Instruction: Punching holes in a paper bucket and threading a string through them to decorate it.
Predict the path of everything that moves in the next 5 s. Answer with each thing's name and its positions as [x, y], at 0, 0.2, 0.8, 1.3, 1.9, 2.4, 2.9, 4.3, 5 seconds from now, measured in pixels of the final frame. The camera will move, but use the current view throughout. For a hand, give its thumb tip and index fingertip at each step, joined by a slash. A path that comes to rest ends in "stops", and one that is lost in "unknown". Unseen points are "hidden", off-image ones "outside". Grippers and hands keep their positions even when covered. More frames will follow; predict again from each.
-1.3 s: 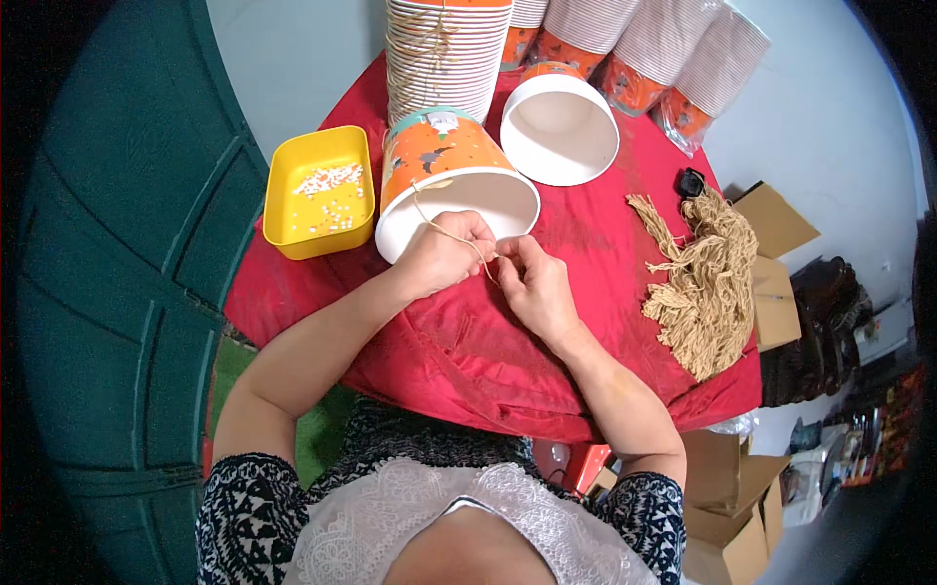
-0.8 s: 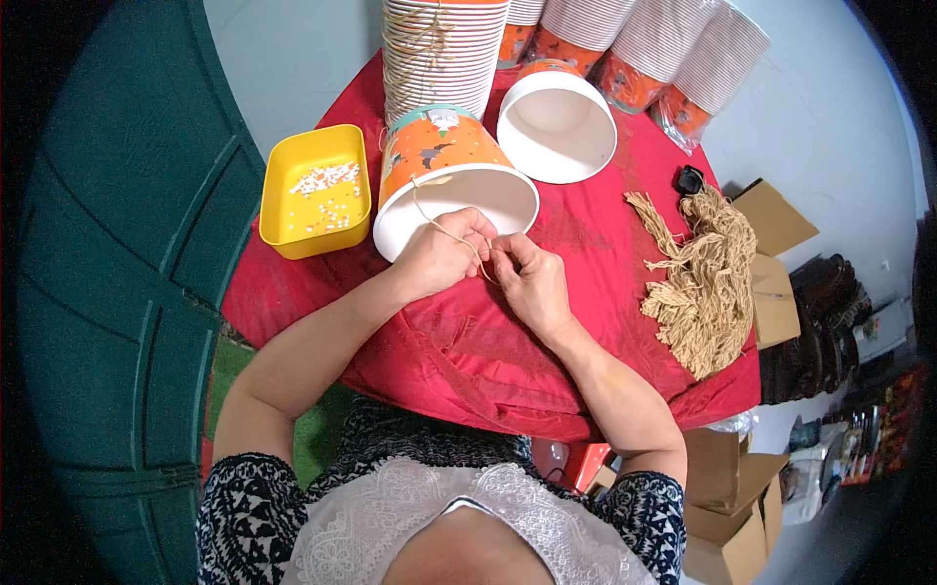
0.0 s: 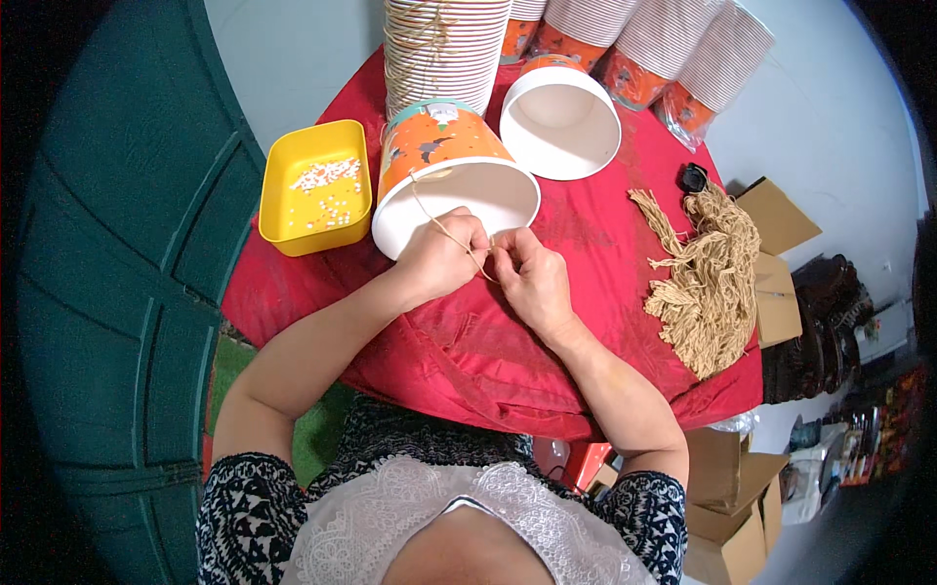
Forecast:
orange patterned paper bucket: [452, 174] [452, 174] [453, 175] [455, 173] [462, 174] [456, 172] [450, 170] [466, 173] [538, 135]
tan twine string: [463, 244] [462, 244] [466, 244] [465, 249] [462, 256] [460, 251] [459, 245] [466, 233] [507, 275]
left hand: [481, 251]/[475, 250] [483, 251]/[477, 252] [482, 251]/[478, 253] [481, 251]/[477, 253] [483, 258]/[477, 258] [477, 250]/[474, 253] [474, 245]/[468, 247] [483, 248]/[475, 247] [430, 238]/[420, 238]
right hand: [500, 250]/[504, 245] [500, 250]/[504, 245] [496, 260]/[499, 252] [499, 258]/[498, 258] [499, 256]/[494, 262] [504, 256]/[503, 257] [508, 261]/[505, 259] [520, 217]/[524, 227] [576, 201]/[572, 183]

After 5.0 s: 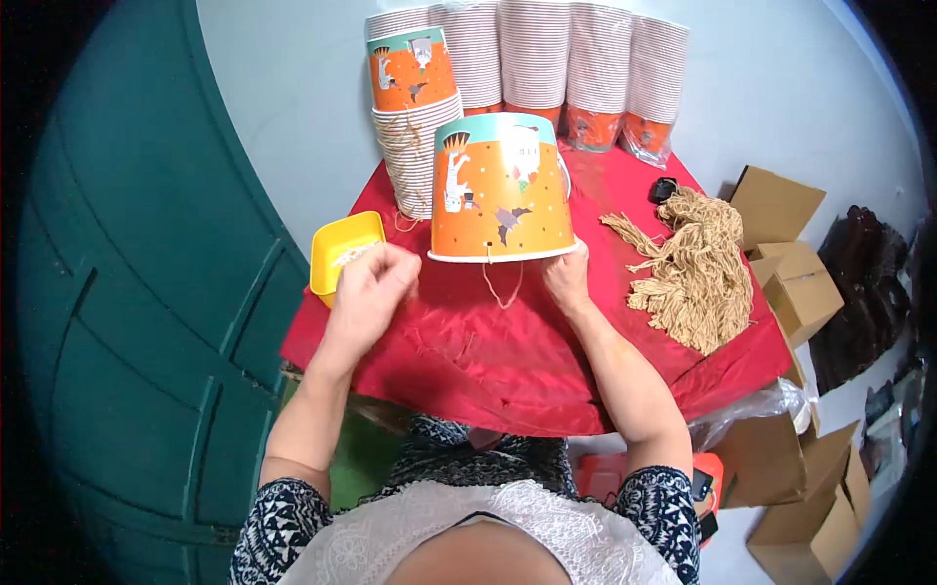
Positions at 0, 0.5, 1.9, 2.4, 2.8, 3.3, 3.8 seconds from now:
orange patterned paper bucket: [501, 190] [489, 220] [420, 204] [421, 218] [415, 207] [412, 209] [404, 210]
tan twine string: [504, 304] [482, 309] [429, 281] [409, 284] [424, 276] [425, 277] [434, 302]
left hand: [422, 266]/[419, 271] [467, 181]/[412, 150] [342, 168]/[364, 174] [341, 183]/[365, 189] [327, 187]/[353, 191] [330, 193]/[354, 196] [311, 200]/[335, 199]
right hand: [543, 232]/[537, 220] [533, 237]/[534, 211] [451, 271]/[424, 263] [416, 287]/[423, 284] [428, 279]/[431, 277] [427, 281]/[434, 286] [458, 278]/[463, 272]

